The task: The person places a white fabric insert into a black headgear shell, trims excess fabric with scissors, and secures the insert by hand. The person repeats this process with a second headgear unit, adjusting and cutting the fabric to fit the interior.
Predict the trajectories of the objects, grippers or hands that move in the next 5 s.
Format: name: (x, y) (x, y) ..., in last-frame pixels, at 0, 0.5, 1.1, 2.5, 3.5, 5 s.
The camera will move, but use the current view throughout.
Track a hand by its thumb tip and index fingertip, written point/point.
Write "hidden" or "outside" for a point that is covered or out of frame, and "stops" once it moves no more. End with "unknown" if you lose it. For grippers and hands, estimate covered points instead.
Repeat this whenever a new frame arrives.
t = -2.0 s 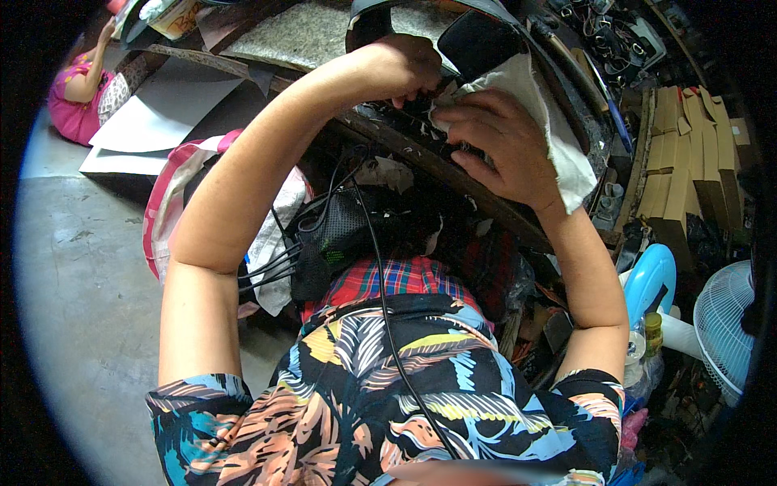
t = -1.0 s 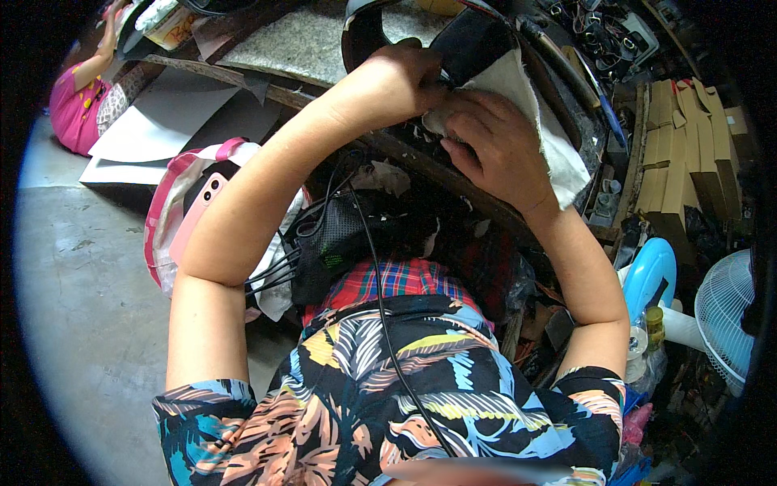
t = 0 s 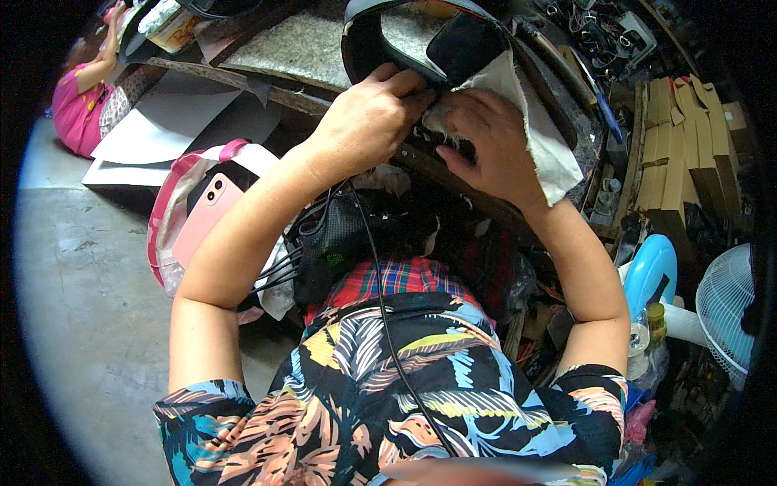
white fabric insert: (524, 112) (527, 98) (505, 121) (528, 100) (525, 108) (515, 100)
left hand: (404, 119)/(430, 94) (412, 128)/(427, 114) (422, 128)/(443, 110) (424, 104)/(417, 95) (411, 98)/(407, 94) (414, 94)/(407, 87)
right hand: (445, 145)/(454, 121) (477, 98)/(461, 68) (480, 77)/(467, 75) (458, 115)/(457, 104) (443, 132)/(435, 115) (473, 149)/(472, 133)

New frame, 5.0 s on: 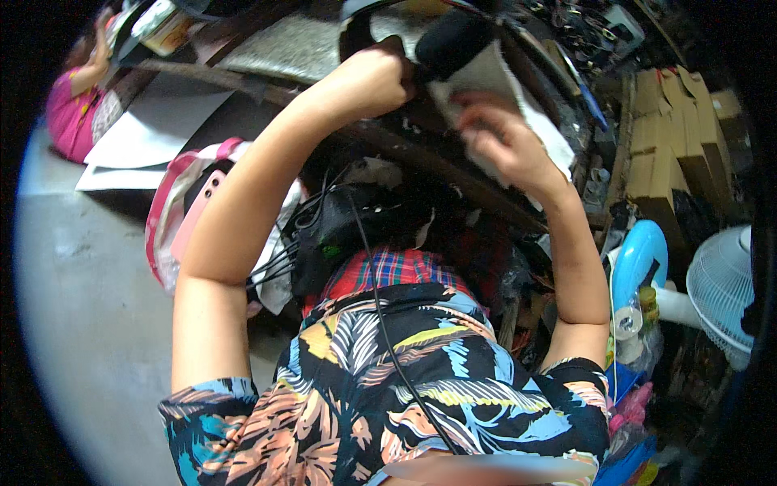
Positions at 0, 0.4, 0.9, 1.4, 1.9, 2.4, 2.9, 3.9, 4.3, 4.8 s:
black headgear shell: (444, 41) (440, 38) (446, 39) (453, 37) (450, 39) (451, 39) (451, 40) (436, 34) (437, 20) (437, 22)
white fabric insert: (500, 95) (487, 114) (485, 114) (492, 104) (489, 106) (492, 103) (489, 105) (492, 107) (495, 61) (498, 72)
blue-handled scissors: (585, 95) (585, 95) (623, 100) (490, 162) (487, 162) (496, 165) (490, 165) (581, 95) stops
left hand: (403, 91)/(396, 84) (412, 99)/(400, 85) (398, 102)/(414, 89) (419, 92)/(420, 78) (392, 89)/(417, 92) (403, 89)/(424, 89) (407, 90)/(412, 82) (415, 86)/(415, 63) (423, 69)/(417, 53) (422, 68)/(418, 56)
right hand: (460, 142)/(459, 126) (605, 102)/(609, 100) (613, 125)/(606, 102) (495, 197)/(527, 170) (492, 198)/(522, 165) (502, 192)/(530, 163) (491, 196)/(527, 173) (590, 80)/(596, 76) (440, 105)/(461, 76) (437, 104)/(436, 98)

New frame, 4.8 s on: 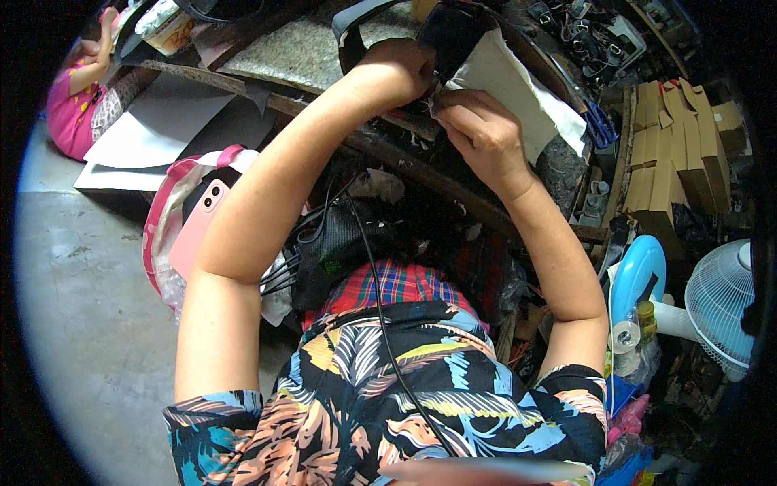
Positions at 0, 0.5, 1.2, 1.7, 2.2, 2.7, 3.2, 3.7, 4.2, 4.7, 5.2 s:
black headgear shell: (447, 33) (452, 40) (449, 40) (448, 41) (441, 46) (441, 45) (441, 48) (438, 49) stops
white fabric insert: (507, 87) (507, 97) (518, 102) (513, 103) (508, 96) (504, 94) (509, 100) (502, 98) (499, 105) stops
left hand: (429, 80)/(425, 68) (444, 89)/(427, 73) (421, 90)/(417, 87) (434, 93)/(429, 85) (412, 117)/(401, 106) (418, 108)/(414, 105) (408, 124)/(397, 106) (391, 116)/(389, 109) (399, 120)/(397, 112) (420, 108)/(402, 93) (416, 100)/(414, 93)
right hand: (445, 118)/(444, 112) (442, 132)/(434, 120) (457, 120)/(439, 99) (454, 126)/(437, 111) (454, 131)/(432, 121) (446, 140)/(430, 121) (436, 152)/(419, 123) (435, 137)/(422, 114) (428, 155)/(412, 128) (435, 152)/(427, 127) (429, 149)/(424, 120)

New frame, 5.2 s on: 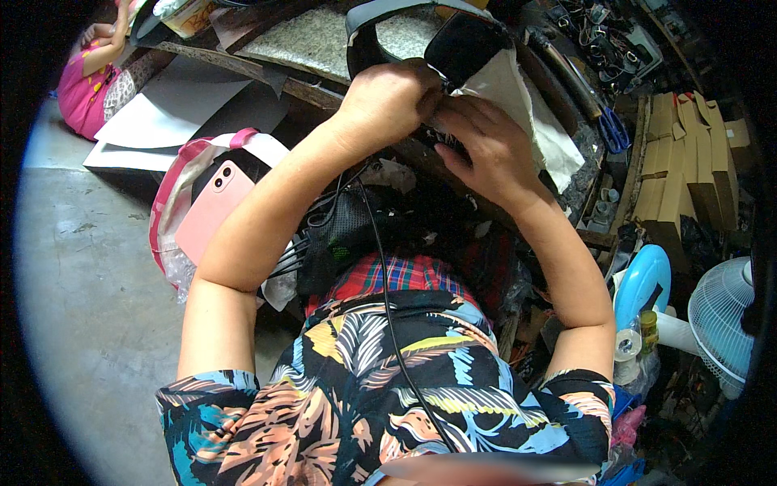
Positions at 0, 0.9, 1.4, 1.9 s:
white fabric insert: (515, 100) (533, 107) (534, 105) (532, 114)
left hand: (434, 92)/(432, 86) (429, 126)/(444, 104) (445, 95)/(433, 81) (443, 84)/(436, 76)
right hand: (444, 141)/(440, 112) (479, 115)/(463, 96) (479, 117)/(463, 94) (473, 118)/(452, 99)

